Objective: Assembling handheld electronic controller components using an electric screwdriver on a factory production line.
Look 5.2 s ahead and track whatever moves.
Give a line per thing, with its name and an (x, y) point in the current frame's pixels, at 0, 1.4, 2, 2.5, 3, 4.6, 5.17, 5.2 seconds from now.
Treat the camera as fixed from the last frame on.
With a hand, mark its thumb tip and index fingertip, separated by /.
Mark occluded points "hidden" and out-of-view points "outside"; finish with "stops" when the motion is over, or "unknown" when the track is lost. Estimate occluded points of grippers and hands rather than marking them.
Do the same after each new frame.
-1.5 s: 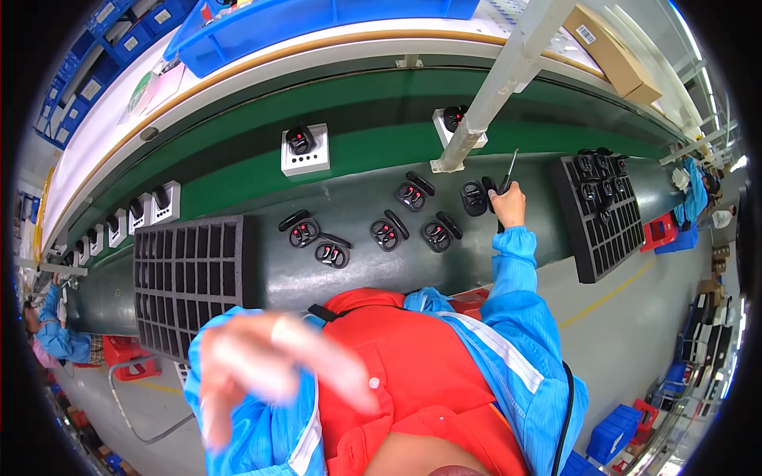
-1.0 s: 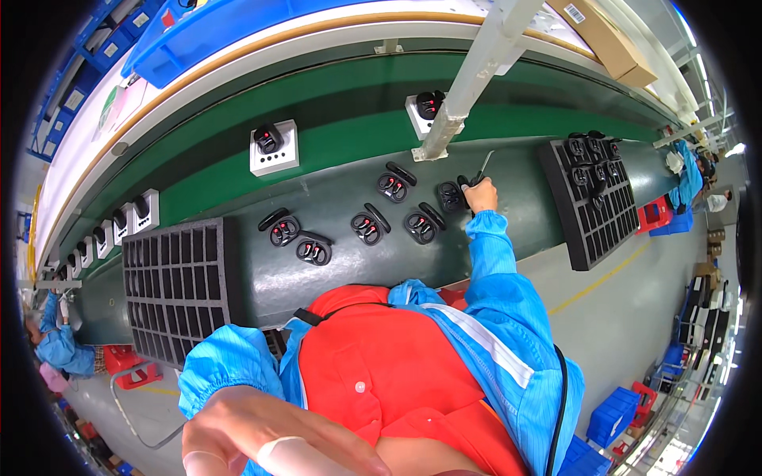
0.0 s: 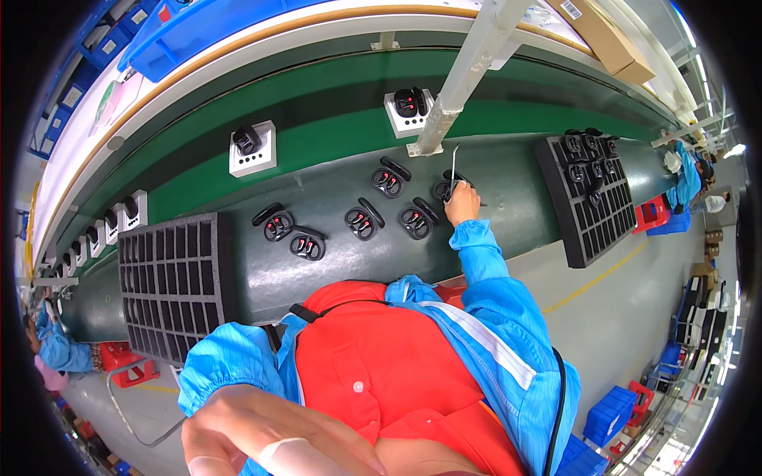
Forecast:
black-handled screwdriver: (452, 176) (365, 214) (329, 243) (302, 232) (272, 237) (309, 286) (315, 284) (316, 282)
black earbud charging case: hidden hidden hidden hidden (167, 238) (254, 267) (261, 264) (261, 263)
left hand: outside (171, 265)/(172, 268) (148, 266)/(145, 268) (140, 235)/(136, 230) (156, 249)/(155, 240) (246, 260)/(252, 246) (252, 256)/(258, 244) (251, 255)/(258, 244)
right hand: (456, 198)/(459, 189) (368, 243)/(370, 229) (320, 275)/(339, 253) (297, 267)/(314, 246) (273, 264)/(279, 249) (325, 309)/(324, 300) (330, 311)/(330, 301) (332, 311)/(332, 301)

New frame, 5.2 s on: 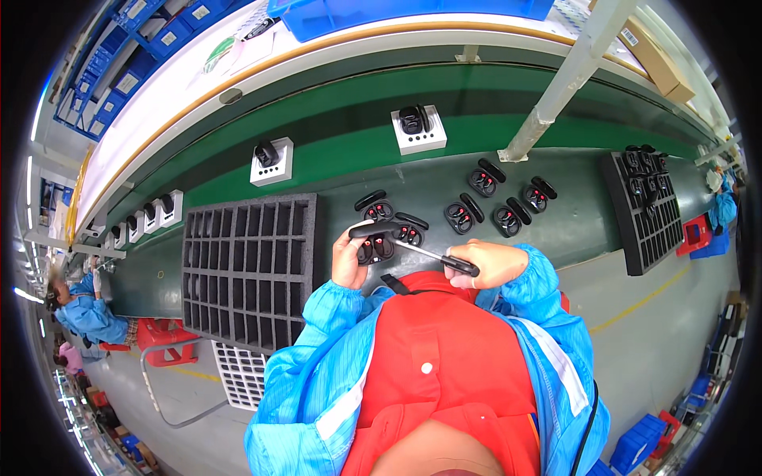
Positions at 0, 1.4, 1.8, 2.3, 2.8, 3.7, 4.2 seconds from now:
black-handled screwdriver: (442, 258) (570, 212) (591, 205) (498, 203) (434, 204) (391, 215) (435, 214)
black earbud charging case: (374, 242) (551, 221) stops
black earbud charging case: hidden hidden hidden hidden hidden (384, 242) (405, 254)
left hand: (365, 233)/(371, 223) (379, 242)/(389, 242) (266, 243)/(272, 240) (206, 284)/(204, 285) (204, 286)/(198, 283) (366, 229)/(388, 227) (396, 238)/(419, 237)
right hand: (456, 286)/(454, 277) (555, 222)/(567, 221) (571, 215)/(584, 211) (483, 228)/(496, 218) (422, 233)/(443, 219) (383, 261)/(404, 233) (431, 247)/(440, 230)

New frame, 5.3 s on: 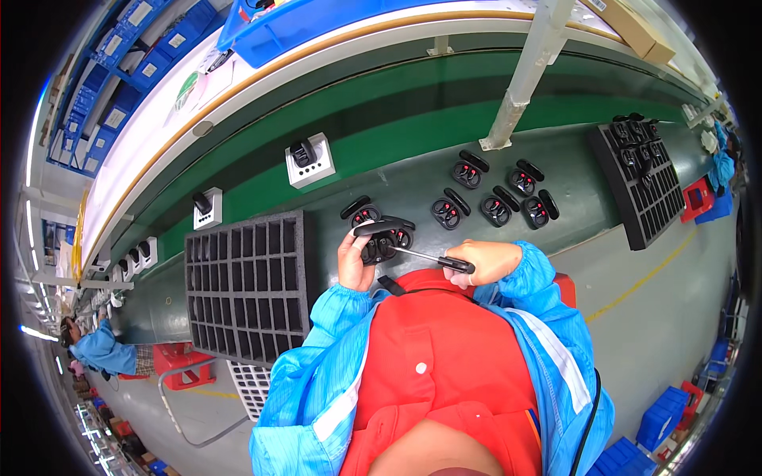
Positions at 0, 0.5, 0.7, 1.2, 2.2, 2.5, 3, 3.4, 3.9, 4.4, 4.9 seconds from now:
black-handled screwdriver: (438, 259) (431, 216) (441, 217) (595, 171) (592, 154) (563, 119) (489, 138) (416, 126) (487, 174) (483, 200) (350, 228)
black foam compartment tray: (245, 287) (245, 287) (245, 287) (245, 287) (241, 306) (240, 309) (227, 319) (231, 310) (235, 317) stops
black earbud charging case: (377, 242) (405, 250) (426, 257) (567, 179) (556, 181) stops
left hand: (365, 231)/(371, 223) (398, 237)/(404, 229) (419, 241)/(429, 237) (396, 251)/(403, 249) (290, 354)/(286, 351) (280, 286)/(263, 291) (294, 306)/(275, 295) (310, 335)/(300, 325) (233, 242)/(224, 248) (226, 243)/(213, 246) (280, 229)/(292, 225)
right hand: (456, 282)/(453, 276) (432, 248)/(442, 224) (446, 246)/(453, 226) (580, 182)/(590, 183) (577, 159)/(589, 163) (549, 130)/(560, 131) (478, 157)/(491, 154) (409, 150)/(422, 140) (463, 201)/(484, 191) (457, 227)/(483, 226) (355, 268)/(361, 242)

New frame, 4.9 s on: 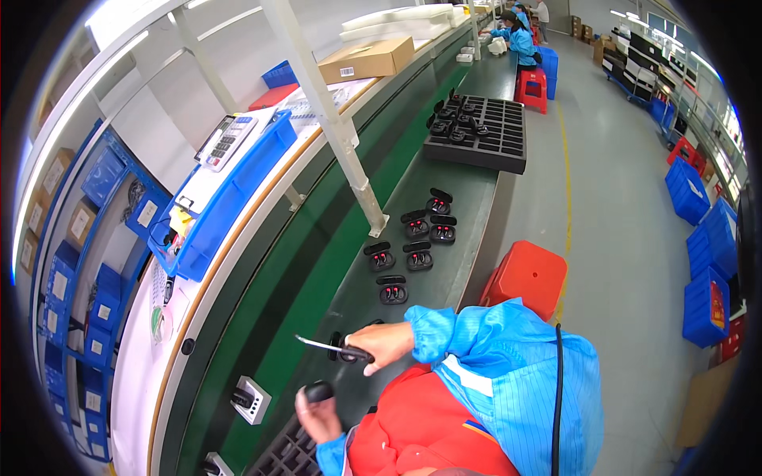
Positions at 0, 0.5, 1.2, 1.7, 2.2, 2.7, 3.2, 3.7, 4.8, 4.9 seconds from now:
black-handled screwdriver: (342, 350) (358, 338) (379, 327) (393, 348) (391, 352) (357, 338) (340, 272) (348, 276) (346, 350) (339, 364)
black earbud charging case: (318, 392) (361, 360) (349, 383) (351, 383) (353, 383) (388, 362) (355, 297) (370, 302) (364, 305) (364, 305)
black earbud charging case: hidden hidden hidden hidden hidden hidden hidden hidden (310, 431) (329, 408)
left hand: (298, 396)/(304, 388) (342, 366)/(363, 352) (331, 380)/(333, 367) (336, 382)/(332, 372) (336, 384)/(333, 375) (373, 354)/(375, 347) (344, 402)/(347, 398) (332, 454)/(326, 463) (301, 432)/(294, 434) (312, 414)/(311, 407)
right hand: (370, 371)/(357, 353) (385, 365)/(369, 341) (402, 338)/(394, 335) (417, 352)/(414, 350) (416, 355)/(413, 355) (378, 347)/(367, 333) (354, 283)/(351, 272) (360, 288)/(357, 273) (367, 367)/(359, 351) (366, 384)/(353, 365)

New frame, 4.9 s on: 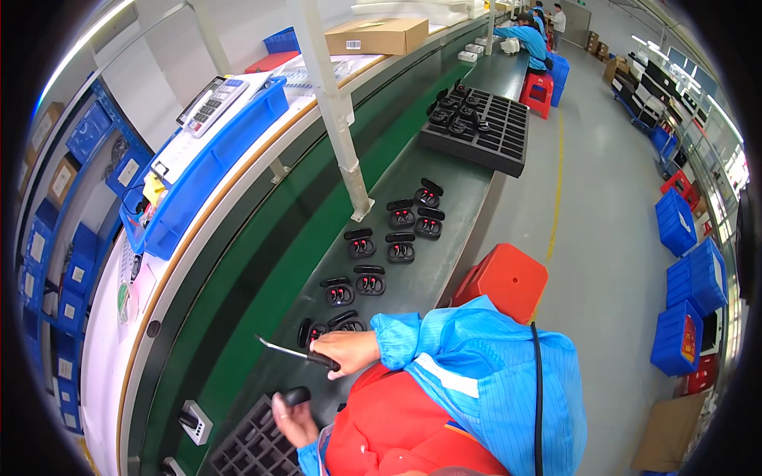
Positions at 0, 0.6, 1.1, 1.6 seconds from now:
black-handled screwdriver: (307, 355) (321, 335) (333, 330) (354, 356)
black earbud charging case: (294, 396) (332, 359) (317, 376) (312, 382)
left hand: (277, 402)/(277, 393) (306, 367)/(322, 347) (301, 377)/(306, 361) (300, 383)/(297, 372)
right hand: (334, 377)/(321, 358) (345, 364)/(331, 343) (355, 346)/(347, 339) (379, 360)/(376, 359)

